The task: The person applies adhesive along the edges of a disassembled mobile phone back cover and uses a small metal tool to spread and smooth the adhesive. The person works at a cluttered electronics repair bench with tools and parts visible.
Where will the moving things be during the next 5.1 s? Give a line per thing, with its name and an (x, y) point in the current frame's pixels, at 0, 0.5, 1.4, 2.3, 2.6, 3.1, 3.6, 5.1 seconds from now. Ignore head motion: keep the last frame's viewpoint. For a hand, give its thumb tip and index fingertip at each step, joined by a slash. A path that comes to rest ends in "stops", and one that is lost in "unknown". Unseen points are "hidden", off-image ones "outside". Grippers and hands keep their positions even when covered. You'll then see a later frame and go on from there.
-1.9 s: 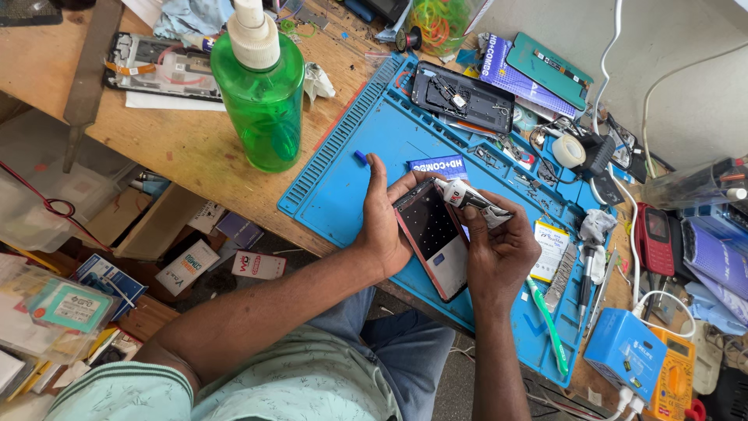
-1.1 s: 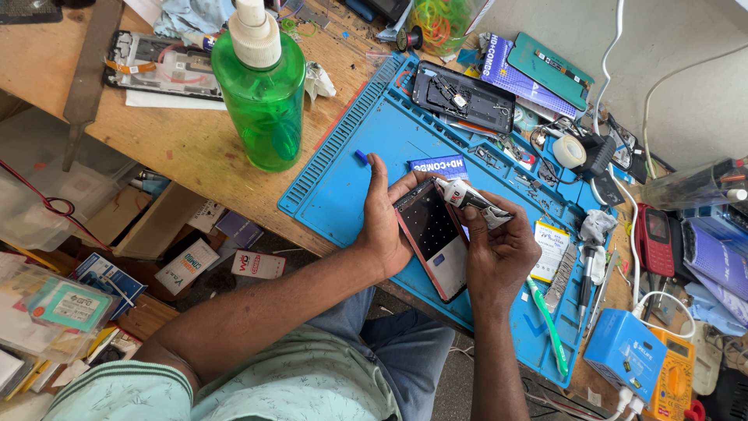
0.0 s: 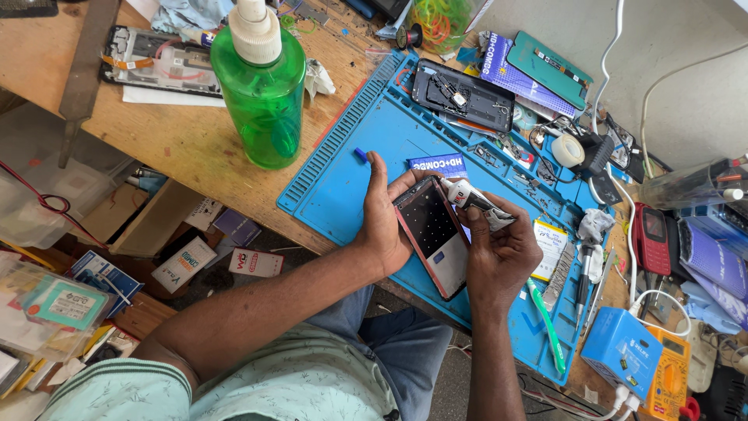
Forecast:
adhesive tube: (475, 201) (472, 201) (470, 203) (466, 207) (466, 209) (469, 212) (472, 220) (478, 237)
right hand: (472, 211)/(485, 197) (469, 210)/(482, 197) (466, 210)/(480, 199) (461, 213)/(476, 200) (461, 213)/(478, 203) (464, 216)/(479, 206) (466, 221)/(481, 214) (475, 240)/(488, 232)

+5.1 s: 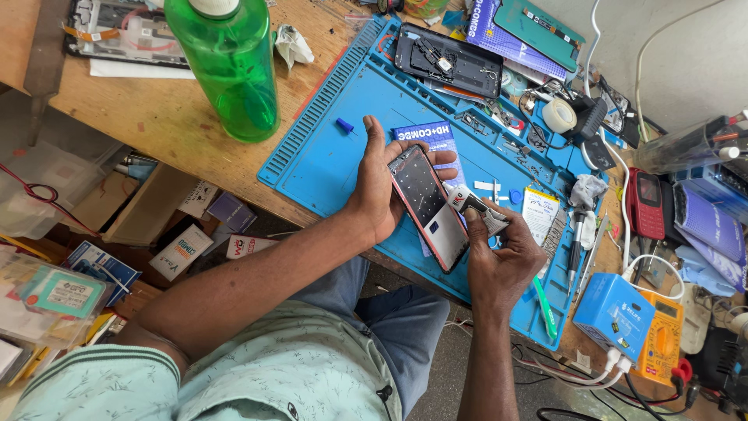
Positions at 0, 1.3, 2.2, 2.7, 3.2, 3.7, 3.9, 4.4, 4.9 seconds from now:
adhesive tube: (476, 208) (486, 232) (491, 246) (495, 256) (498, 261) (500, 263) (498, 264) (518, 266) (522, 255)
left hand: (364, 120)/(425, 146) (366, 117)/(425, 145) (365, 115)/(426, 146) (366, 114)/(424, 147) (363, 113)/(426, 143) (355, 124)/(423, 146) (355, 136)/(425, 153) (352, 143)/(423, 152) (349, 148)/(413, 148)
right hand: (473, 211)/(486, 202) (481, 238)/(497, 227) (486, 251)/(501, 240) (491, 260)/(507, 250) (494, 264)/(510, 254) (497, 266)/(511, 259) (493, 267)/(509, 261) (516, 269)/(530, 264) (516, 258)/(527, 254)

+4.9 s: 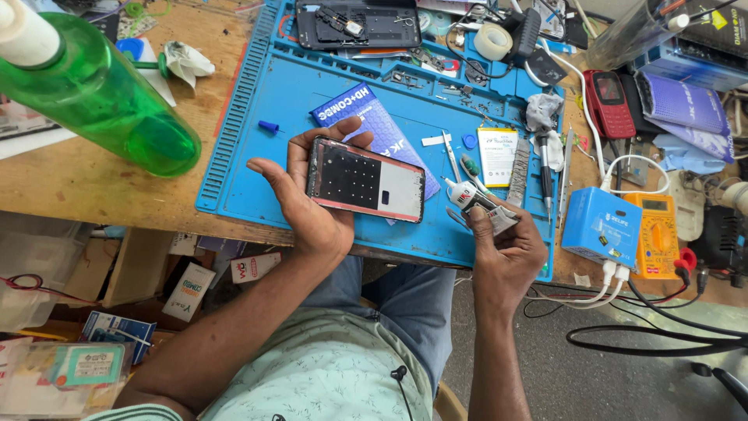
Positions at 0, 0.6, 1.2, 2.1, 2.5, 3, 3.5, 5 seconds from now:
phone frame with red edges: (366, 180) (388, 185) (398, 205) stops
adhesive tube: (480, 206) (505, 217) (567, 262) (560, 237) (560, 231) (560, 236) (551, 240) (487, 229)
crumpled grey cloth: (543, 111) (543, 111) (543, 111) (536, 132) (561, 146) (554, 201) (530, 206) (277, 35)
left hand: (249, 162)/(325, 136) (277, 122)/(357, 128) (529, 134)/(531, 133) (542, 123)/(560, 122) (566, 139)/(569, 147) (535, 192)/(522, 191) (525, 188)/(513, 182) (297, 215)/(294, 98)
right hand: (475, 210)/(486, 203) (510, 223)/(510, 212) (580, 279)/(578, 263) (575, 249)/(572, 235) (576, 243)/(574, 227) (569, 235)/(575, 224) (534, 237)/(559, 229) (489, 234)/(497, 223)

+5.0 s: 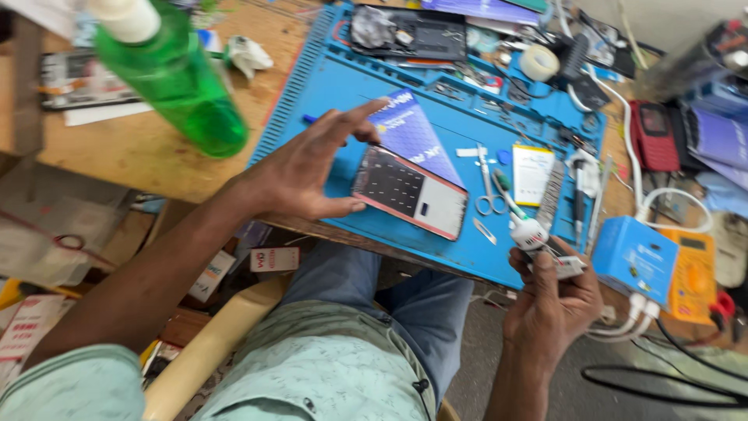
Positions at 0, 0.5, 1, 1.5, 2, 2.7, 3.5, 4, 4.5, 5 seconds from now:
phone frame with red edges: (409, 193) (410, 211) (409, 214) (408, 214) (407, 215) (415, 226) stops
adhesive tube: (542, 247) (504, 231) (497, 236) (494, 236) (492, 237) (486, 239) (484, 243) (485, 247) (486, 253) (487, 262)
left hand: (360, 209)/(381, 98) (371, 240)/(367, 125) (369, 245)/(365, 126) (369, 243)/(364, 124) (367, 245)/(362, 125) (383, 258)/(364, 141) (394, 261)/(377, 158) stops
right hand: (544, 252)/(553, 242) (500, 233)/(518, 223) (491, 239)/(508, 229) (490, 240)/(506, 231) (487, 243)/(504, 235) (481, 243)/(498, 233) (478, 247)/(494, 239) (479, 249)/(497, 242) (480, 258)/(499, 247) (484, 265)/(504, 255)

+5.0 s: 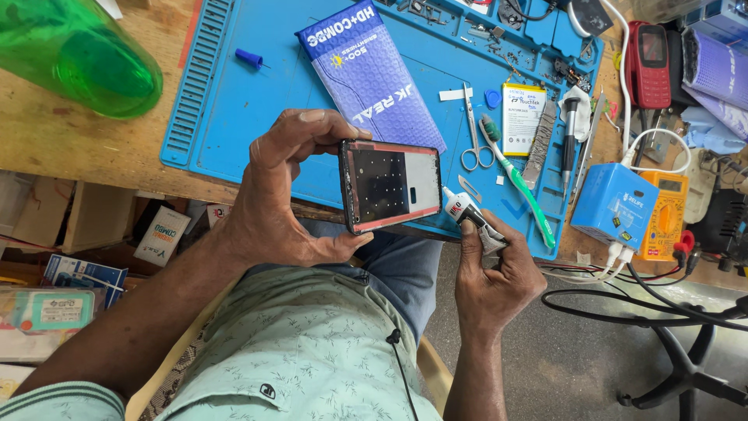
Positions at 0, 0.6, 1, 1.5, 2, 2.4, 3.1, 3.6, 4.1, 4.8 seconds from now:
phone frame with red edges: (392, 185) (388, 182) (389, 181) (394, 180) (389, 161) (389, 160) (384, 161) (383, 158) (383, 157) (388, 152)
adhesive tube: (472, 220) (472, 229) (473, 232) (486, 231) (487, 222) (486, 220) (481, 220) (479, 220) (479, 223) (497, 220)
left hand: (370, 233)/(333, 118) (369, 230)/(332, 116) (369, 230)/(333, 113) (362, 226)/(335, 114) (342, 209)/(315, 90) stops
right hand: (469, 224)/(491, 212) (468, 233)/(489, 222) (469, 236)/(490, 226) (483, 239)/(499, 230) (480, 228)/(499, 216) (479, 226)/(497, 215) (475, 225)/(493, 214) (473, 227)/(490, 216) (473, 229)/(488, 220) (491, 228)/(507, 218)

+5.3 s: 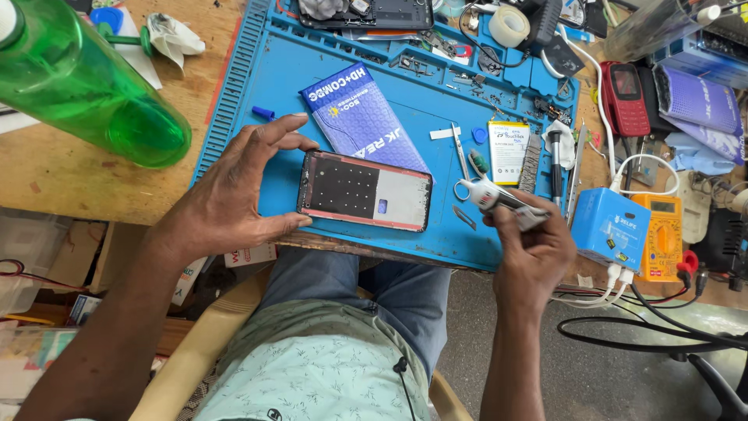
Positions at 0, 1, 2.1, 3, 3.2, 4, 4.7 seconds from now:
phone frame with red edges: (365, 192) (364, 191) (364, 191) (369, 189) (373, 185) (386, 159) (407, 157)
adhesive tube: (504, 203) (490, 177) (528, 208) (493, 226) (492, 226) (483, 240) (456, 264)
left hand: (303, 229)/(303, 117) (303, 228)/(291, 105) (297, 225)/(278, 111) (245, 158)/(267, 111) (242, 143)/(277, 117) (294, 163)/(338, 135) (323, 137)/(364, 81)
right hand: (499, 208)/(512, 196) (491, 189)/(496, 177) (534, 215)/(536, 200) (508, 239)/(502, 214) (507, 238)/(501, 214) (497, 251)/(493, 228) (470, 271)/(465, 248)

